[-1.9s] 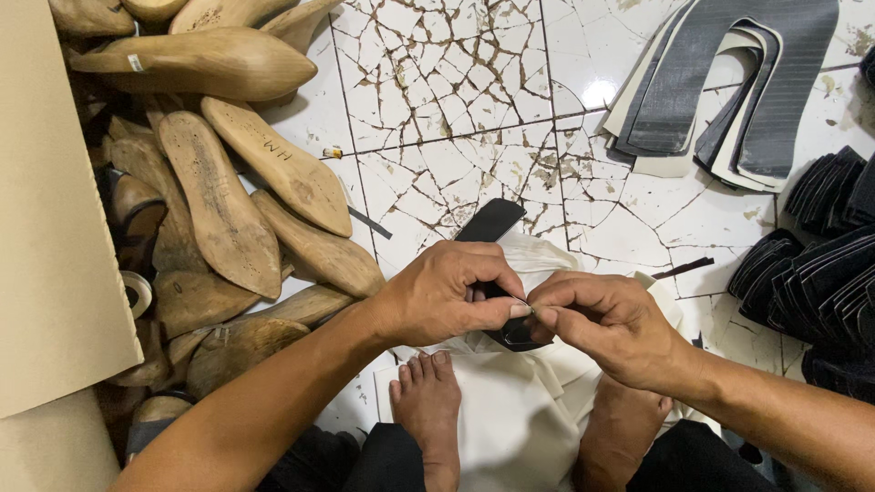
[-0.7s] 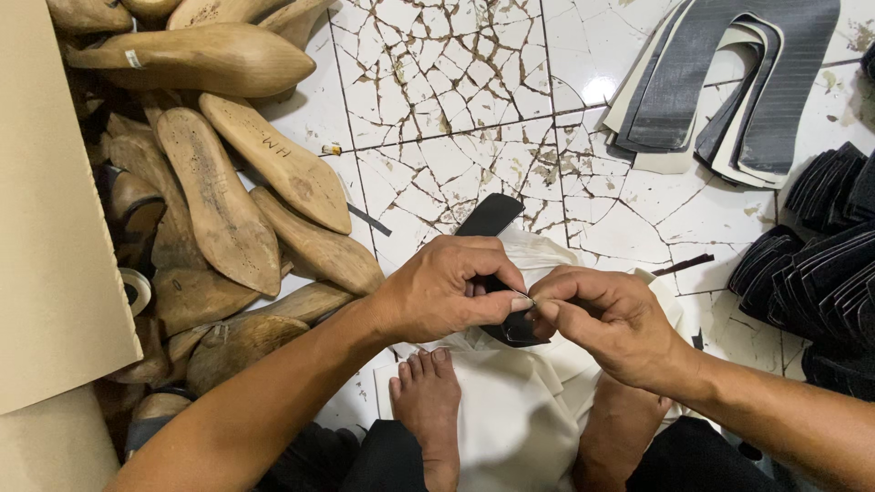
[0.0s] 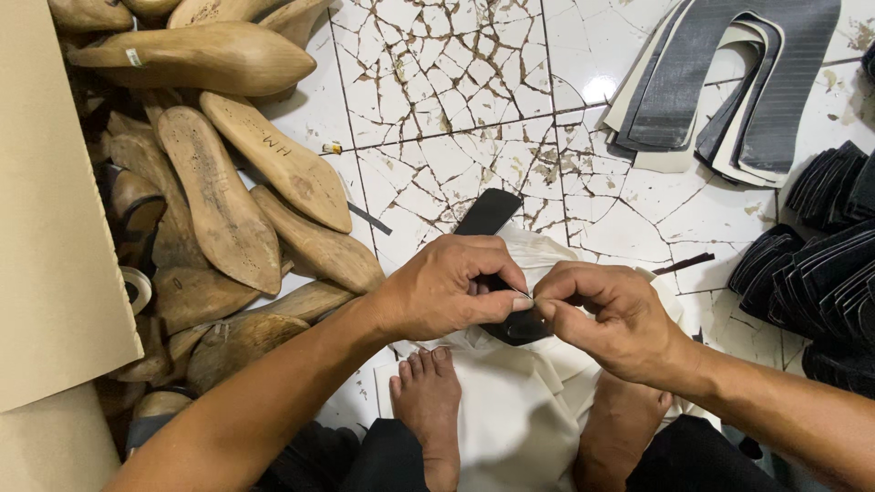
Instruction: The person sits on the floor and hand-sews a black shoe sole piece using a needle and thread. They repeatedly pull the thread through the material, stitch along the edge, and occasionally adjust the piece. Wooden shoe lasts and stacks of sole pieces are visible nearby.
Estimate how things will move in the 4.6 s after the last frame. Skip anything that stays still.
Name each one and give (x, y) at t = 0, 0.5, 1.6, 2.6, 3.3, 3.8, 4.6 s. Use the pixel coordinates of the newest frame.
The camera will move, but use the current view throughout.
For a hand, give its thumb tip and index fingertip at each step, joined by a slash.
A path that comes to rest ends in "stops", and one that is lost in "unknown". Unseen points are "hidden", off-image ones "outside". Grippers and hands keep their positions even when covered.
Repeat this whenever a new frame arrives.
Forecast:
black curved shoe piece: (498, 283) (511, 269) stops
right hand: (550, 313)/(541, 319) (554, 294)/(547, 298) (547, 296)/(543, 293) (550, 299)/(546, 298) (546, 306)/(546, 306) stops

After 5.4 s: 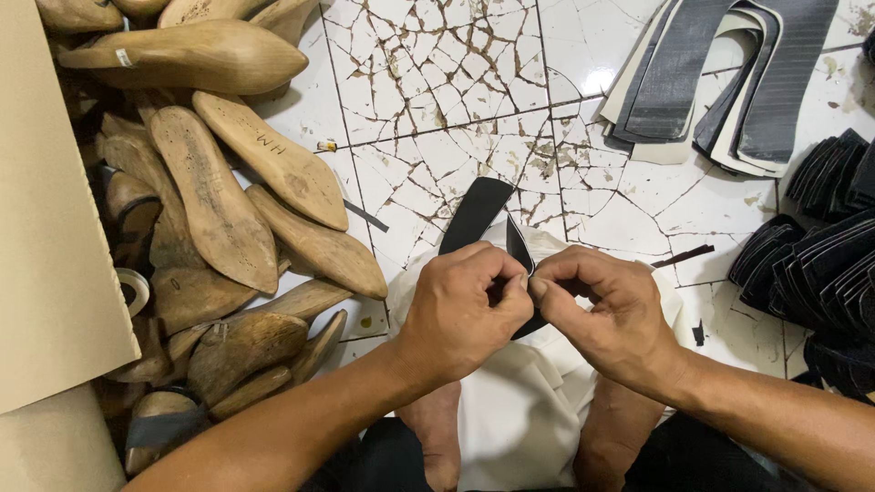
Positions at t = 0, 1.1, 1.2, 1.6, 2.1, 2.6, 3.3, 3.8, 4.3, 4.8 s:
left hand: (523, 286)/(517, 285) (524, 291)/(517, 294) (525, 293)/(517, 294) (524, 297)/(513, 297) (524, 296)/(515, 293) (522, 293)/(520, 291) (522, 301)/(513, 301) (519, 302)/(513, 303) (523, 291)/(515, 292) (525, 293)/(518, 296)
right hand: (539, 290)/(535, 288) (543, 295)/(540, 294) (546, 296)/(544, 297) (549, 297)/(540, 298) (552, 297)/(544, 298) (545, 294)/(540, 295) (539, 309)/(540, 305) (542, 309)/(538, 307) (539, 297)/(537, 293) (545, 299)/(545, 295)

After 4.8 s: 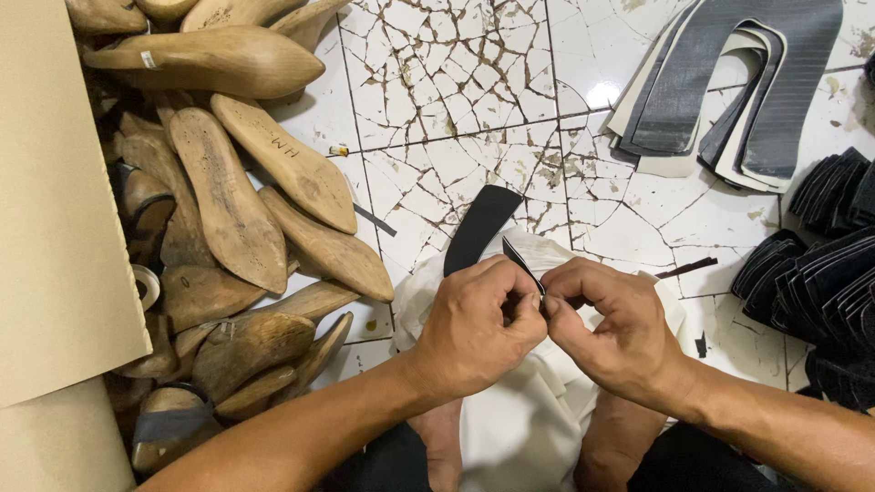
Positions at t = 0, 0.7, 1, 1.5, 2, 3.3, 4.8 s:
black curved shoe piece: (513, 262) (515, 281) (508, 284) (512, 286) (520, 276) (490, 322) (492, 323)
left hand: (532, 299)/(524, 302) (534, 297)/(537, 269) (514, 266)/(518, 258) (513, 276)/(512, 263) (505, 281)/(511, 222) (515, 333)/(516, 322) (518, 342)/(513, 327)
right hand: (551, 306)/(551, 302) (572, 288)/(557, 297) (552, 313)/(537, 299) (558, 302)/(545, 309) (568, 287)/(554, 289) (551, 327)/(537, 334) (547, 338)/(536, 341)

